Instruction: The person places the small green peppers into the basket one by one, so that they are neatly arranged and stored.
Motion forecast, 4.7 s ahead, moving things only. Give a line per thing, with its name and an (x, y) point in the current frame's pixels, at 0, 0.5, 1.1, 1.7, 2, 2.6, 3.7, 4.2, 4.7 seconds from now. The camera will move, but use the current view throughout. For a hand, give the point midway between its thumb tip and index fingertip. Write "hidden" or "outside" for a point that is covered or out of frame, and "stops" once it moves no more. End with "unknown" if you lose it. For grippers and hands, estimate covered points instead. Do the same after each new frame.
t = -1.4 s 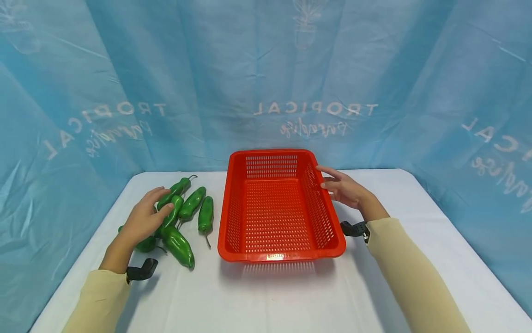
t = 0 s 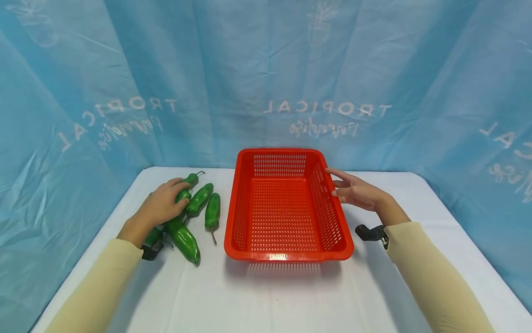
green pepper: (213, 212) (213, 212) (213, 212) (213, 209) (211, 202) (217, 166) (280, 180) (289, 200) (292, 225)
left hand: (189, 193) (185, 193) (219, 206) (219, 208) (214, 202) (223, 165) (287, 178) (294, 201) (297, 227)

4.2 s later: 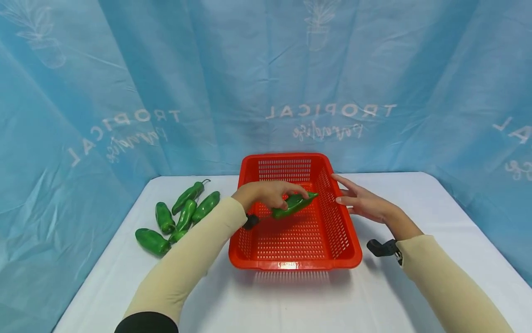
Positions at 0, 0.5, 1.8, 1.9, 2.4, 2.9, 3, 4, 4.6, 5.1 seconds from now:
green pepper: (293, 205) (297, 230) (301, 245) (300, 246) (300, 251) (301, 254) stops
left hand: (299, 206) (303, 232) (307, 247) (306, 247) (305, 250) (307, 255) (307, 256) (294, 222) (246, 193) (209, 193)

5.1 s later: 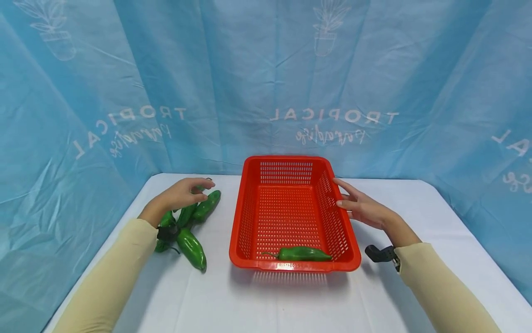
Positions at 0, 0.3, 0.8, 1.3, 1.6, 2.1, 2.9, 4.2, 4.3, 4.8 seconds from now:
green pepper: (207, 206) (207, 206) (207, 206) (207, 206) (209, 205) (213, 205) (217, 202) (222, 189) (223, 188) (229, 173)
left hand: (212, 192) (200, 192) (185, 196) (203, 205) (212, 205) (217, 207) (221, 205) (230, 187) (230, 186) (235, 174)

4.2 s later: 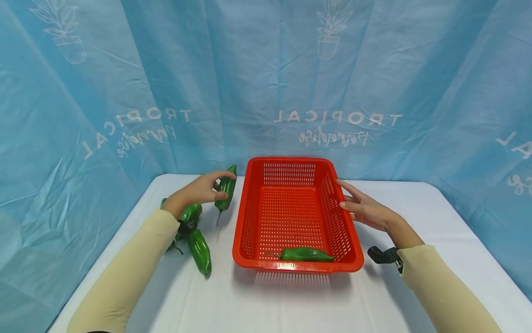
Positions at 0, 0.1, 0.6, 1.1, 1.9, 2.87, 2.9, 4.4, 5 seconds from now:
green pepper: (225, 189) (226, 188) (232, 174) (263, 184) (296, 218) (295, 232) (295, 231) (302, 236) (303, 241)
left hand: (233, 188) (233, 187) (238, 174) (270, 181) (303, 220) (302, 233) (302, 233) (309, 237) (310, 242)

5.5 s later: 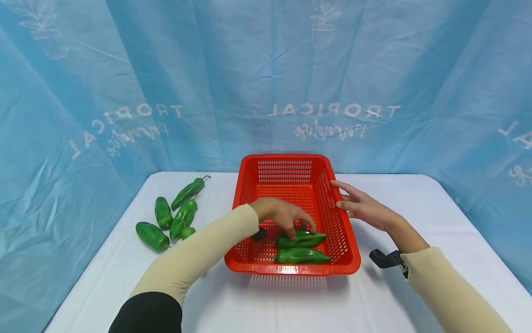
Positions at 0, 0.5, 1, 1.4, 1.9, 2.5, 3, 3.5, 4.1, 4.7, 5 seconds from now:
green pepper: (188, 233) (188, 233) (188, 233) (188, 233) (188, 233) (188, 233) (196, 258) (198, 256) (196, 261) (196, 251) (180, 218)
left hand: (306, 239) (306, 240) (297, 197) (252, 186) (209, 220) (193, 247) (195, 253) (197, 255) (199, 264) (200, 250) (182, 219)

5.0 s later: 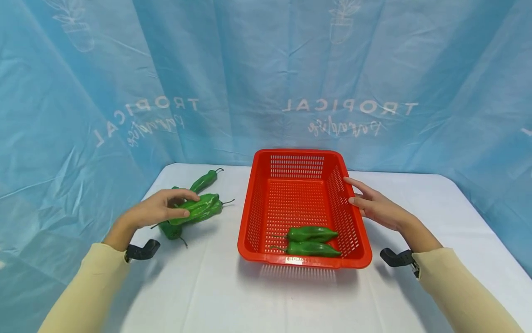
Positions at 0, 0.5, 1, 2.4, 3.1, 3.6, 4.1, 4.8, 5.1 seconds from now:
green pepper: (194, 208) (210, 171) (236, 168) (307, 181) (312, 191) (307, 196) (310, 199) (310, 213) (310, 214)
left hand: (197, 209) (213, 170) (238, 166) (309, 181) (315, 192) (311, 197) (314, 201) (315, 214) (315, 214)

